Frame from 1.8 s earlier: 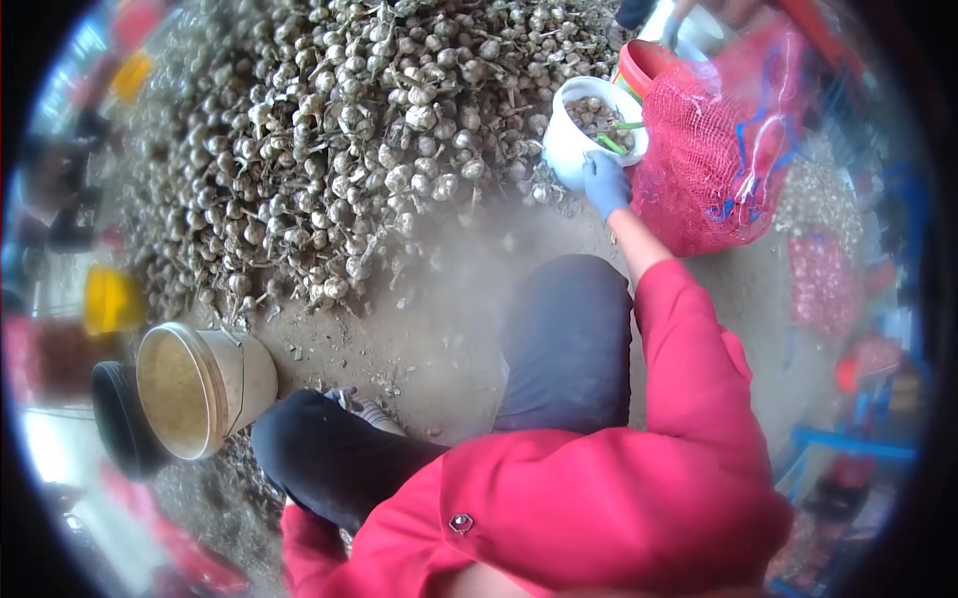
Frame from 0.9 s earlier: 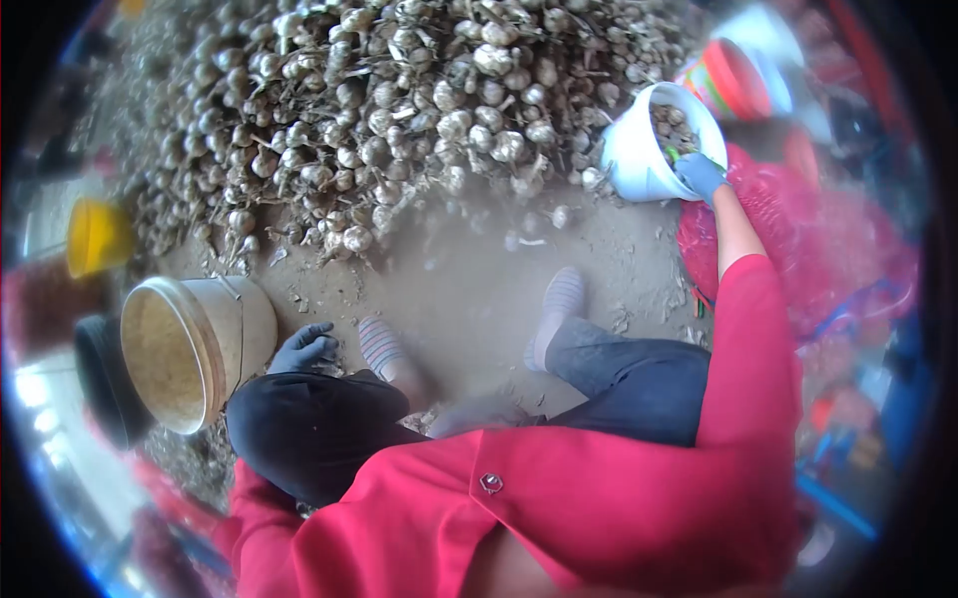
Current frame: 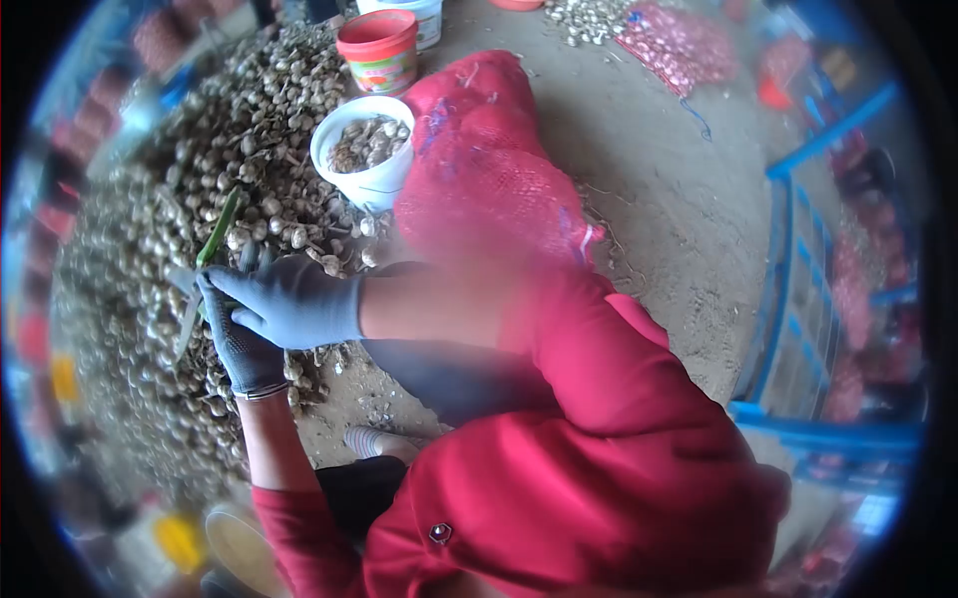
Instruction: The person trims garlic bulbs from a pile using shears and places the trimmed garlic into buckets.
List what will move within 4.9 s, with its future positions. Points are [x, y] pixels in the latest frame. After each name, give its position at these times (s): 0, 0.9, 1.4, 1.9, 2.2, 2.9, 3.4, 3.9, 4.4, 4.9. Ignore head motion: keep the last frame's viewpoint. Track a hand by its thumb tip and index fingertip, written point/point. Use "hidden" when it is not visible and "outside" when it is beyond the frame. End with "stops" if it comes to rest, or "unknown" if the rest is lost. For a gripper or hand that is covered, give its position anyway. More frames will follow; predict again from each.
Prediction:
green-handled shears: [204, 272] [206, 387] [220, 368] [214, 347] [243, 370] [293, 364] [322, 371] [330, 373] [352, 363] [303, 393]
red mesh sack: [482, 164] [483, 91] [493, 137] [464, 162] stops
large dirty cream bucket: [244, 550] [244, 550] [244, 550] [244, 550] [244, 550] [279, 559] [319, 585] [323, 571] stops
large garlic bulb: hidden hidden hidden hidden hidden hidden hidden hidden [242, 450] [254, 434]
left hand: [206, 287]/[230, 251] [215, 381]/[218, 371] [249, 382]/[256, 368] [245, 364]/[257, 360] [284, 413]/[275, 407] [301, 543]/[301, 551] [342, 573]/[340, 580] [251, 507]/[238, 506] [251, 448]/[250, 460] [271, 446]/[274, 440]
right hand: [249, 319]/[224, 272] [506, 42]/[511, 45] [521, 171]/[535, 169] [237, 371]/[232, 356] [250, 384]/[249, 386] [296, 377]/[298, 374] [332, 388]/[329, 380] [341, 389]/[339, 380] [361, 382]/[360, 373] [316, 412]/[310, 393]

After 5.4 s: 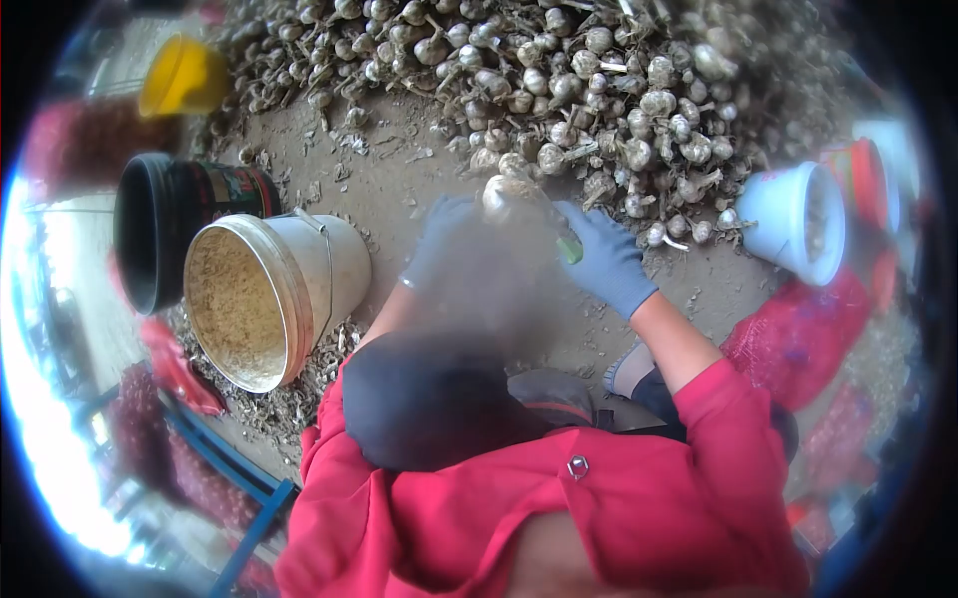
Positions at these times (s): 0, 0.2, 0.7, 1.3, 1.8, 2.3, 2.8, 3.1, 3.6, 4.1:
green-handled shears: [557, 229] [544, 254] [559, 291] [559, 266] [568, 289] [553, 296] [553, 267] [578, 278] [578, 291] [546, 282]
large garlic bulb: [506, 199] [487, 229] [498, 263] [498, 249] [523, 277] [445, 200] [430, 204] [197, 322] hidden hidden
left hand: [483, 237]/[487, 208] [513, 263]/[492, 207] [519, 300]/[506, 240] [515, 279]/[534, 245] [535, 309]/[559, 272] [462, 214]/[449, 187] [448, 224]/[411, 199] [215, 323]/[179, 338] [438, 270]/[434, 263] [503, 261]/[500, 225]
right hand: [560, 249]/[563, 204] [552, 266]/[545, 220] [571, 307]/[565, 267] [562, 288]/[561, 248] [572, 302]/[569, 267] [537, 326]/[542, 298] [533, 283]/[531, 282] [561, 291]/[561, 290] [560, 308]/[561, 301] [552, 298]/[558, 255]

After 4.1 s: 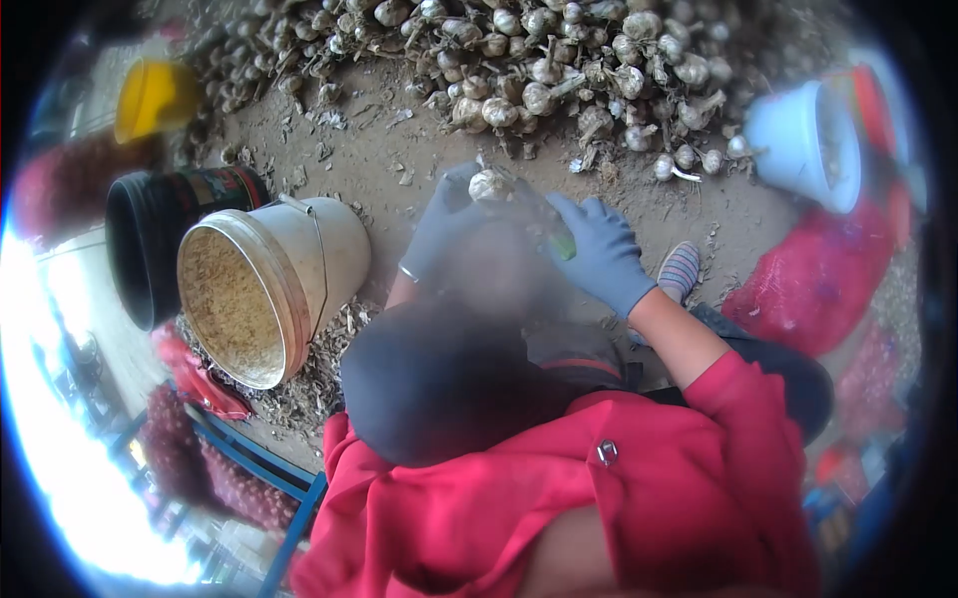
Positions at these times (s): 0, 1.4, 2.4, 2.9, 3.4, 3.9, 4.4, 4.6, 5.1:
green-handled shears: [548, 226] [552, 234] [546, 179] [557, 212] [541, 227] [577, 206] [582, 204] [561, 191] [571, 214]
garlic bulb: hidden hidden [480, 148] [496, 192] [466, 177] [174, 317] hidden hidden hidden
garlic bulb: [470, 115] [470, 115] [470, 115] [470, 115] [470, 115] [470, 115] [469, 119] [484, 148] [506, 182]
left hand: [494, 207]/[487, 169] [495, 190]/[493, 195] [499, 167]/[485, 136] [517, 219]/[510, 176] [454, 170]/[462, 156] [227, 287]/[232, 221] [478, 133]/[457, 106] [493, 167]/[482, 131] [524, 211]/[518, 166]
right hand: [557, 243]/[557, 195] [543, 250]/[556, 226] [556, 192]/[558, 167] [566, 226]/[562, 191] [534, 252]/[539, 230] [562, 223]/[562, 224] [569, 229]/[572, 213] [563, 216]/[565, 174] [582, 223]/[576, 189]

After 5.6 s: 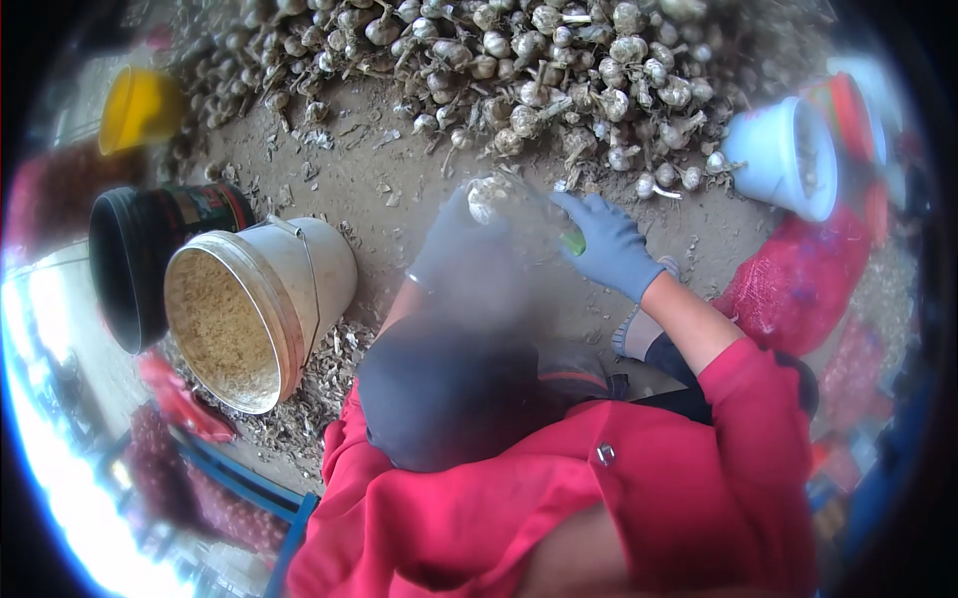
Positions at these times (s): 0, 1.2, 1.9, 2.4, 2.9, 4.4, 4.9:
green-handled shears: [560, 227] [575, 220] [567, 234] [537, 249] [573, 231] [689, 245] [870, 326]
garlic bulb: [489, 200] [485, 202] [501, 217] [472, 213] [190, 329] hidden hidden
left hand: [512, 227]/[493, 182] [510, 227]/[480, 175] [516, 246]/[507, 202] [450, 200]/[470, 181] [235, 333]/[239, 239] [417, 143]/[417, 130] [418, 122]/[420, 113]
right hand: [565, 243]/[561, 195] [560, 254]/[560, 226] [569, 245]/[567, 213] [525, 275]/[524, 250] [559, 247]/[554, 244] [676, 261]/[673, 244] [862, 318]/[857, 295]

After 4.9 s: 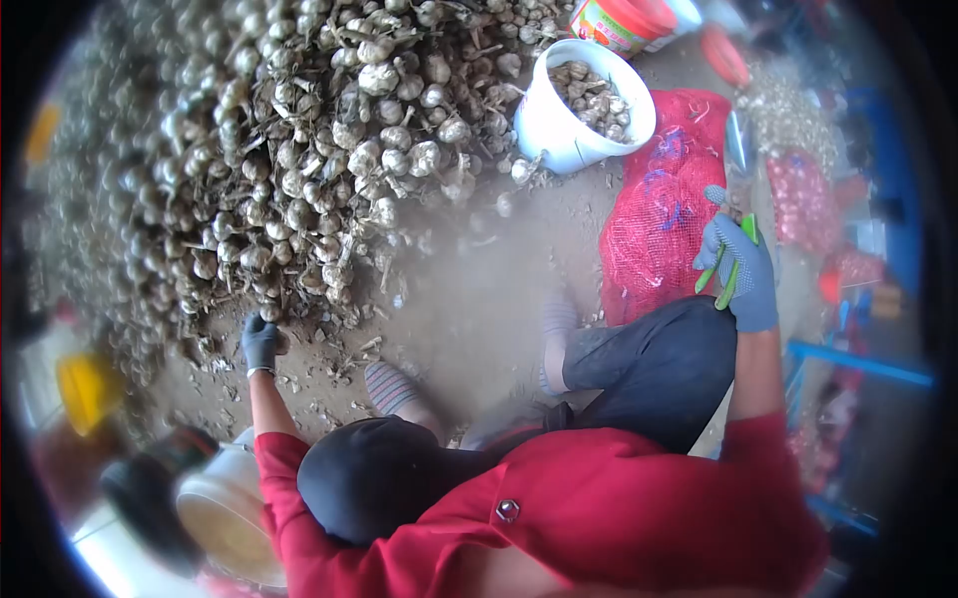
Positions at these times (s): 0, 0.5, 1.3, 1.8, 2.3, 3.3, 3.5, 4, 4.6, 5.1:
green-handled shears: [741, 214] [761, 220] [745, 252] [603, 313] [536, 348] [488, 357] [501, 301] [487, 287] [455, 323] [392, 361]
garlic bulb: [275, 341] [429, 117] hidden hidden hidden hidden hidden hidden hidden hidden
garlic bulb: hidden hidden hidden [461, 270] [452, 394] [411, 427] [226, 523] hidden hidden hidden
left hand: [272, 318]/[270, 310] [448, 128]/[445, 124] [493, 278]/[496, 255] [462, 287]/[461, 276] [488, 400]/[444, 346] [453, 442]/[415, 413] [243, 514]/[194, 505] [398, 385]/[369, 360] [403, 317]/[391, 286] [354, 371]/[328, 345]
right hand: [721, 219]/[707, 195] [745, 226]/[728, 200] [728, 264]/[712, 242] [608, 341]/[598, 298] [541, 368]/[535, 334] [496, 375]/[482, 337] [513, 324]/[511, 295] [490, 302]/[495, 291] [454, 334]/[456, 322] [403, 372]/[375, 333]

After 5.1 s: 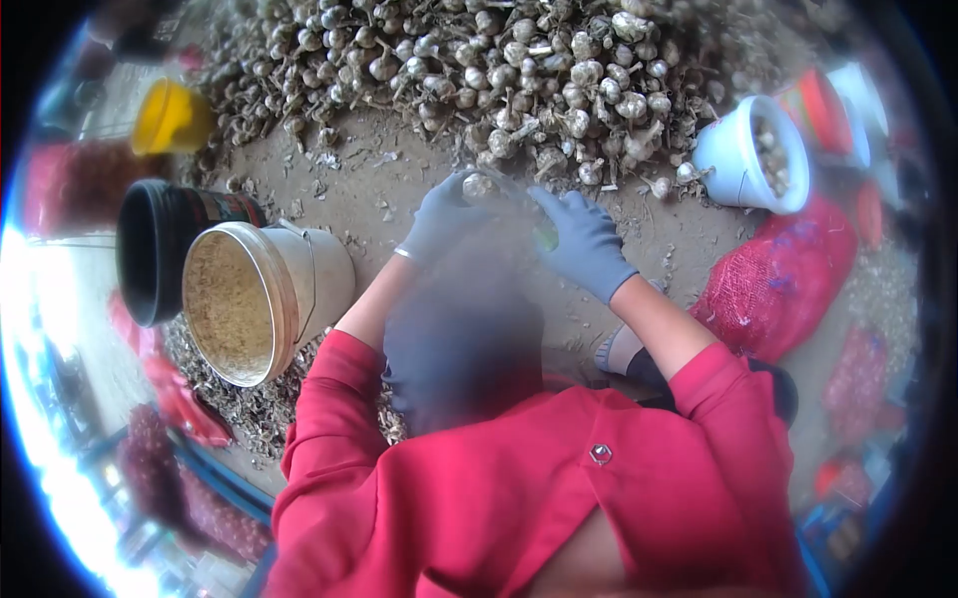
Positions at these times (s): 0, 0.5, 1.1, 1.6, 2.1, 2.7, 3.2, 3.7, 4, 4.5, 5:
green-handled shears: [536, 221] [504, 241] [514, 239] [515, 219] [536, 162] [534, 212] [518, 225] [535, 213] [527, 190] [549, 220] [537, 223]
garlic bulb: [479, 188] [450, 209] [436, 178] [419, 194] hidden hidden hidden hidden hidden hidden hidden
garlic bulb: hidden hidden hidden [480, 157] [480, 157] [447, 182] [460, 196] [220, 233] hidden hidden hidden
garlic bulb: hidden hidden hidden hidden hidden [506, 146] [506, 146] [506, 146] [506, 146] [478, 192] [484, 211]
left hand: [493, 210]/[480, 179] [471, 239]/[456, 197] [454, 180]/[444, 158] [400, 176]/[411, 175] [297, 237]/[290, 221] [464, 194]/[448, 166] [482, 219]/[464, 183] [237, 261]/[259, 195] [411, 166]/[420, 162] [489, 198]/[483, 175] [493, 215]/[491, 195]
right hand: [539, 236]/[539, 189] [508, 254]/[508, 211] [518, 234]/[526, 215] [499, 232]/[508, 232] [523, 178]/[530, 184] [524, 224]/[530, 202] [521, 234]/[521, 203] [525, 231]/[537, 230] [530, 203]/[539, 198] [546, 234]/[548, 203] [539, 232]/[535, 203]

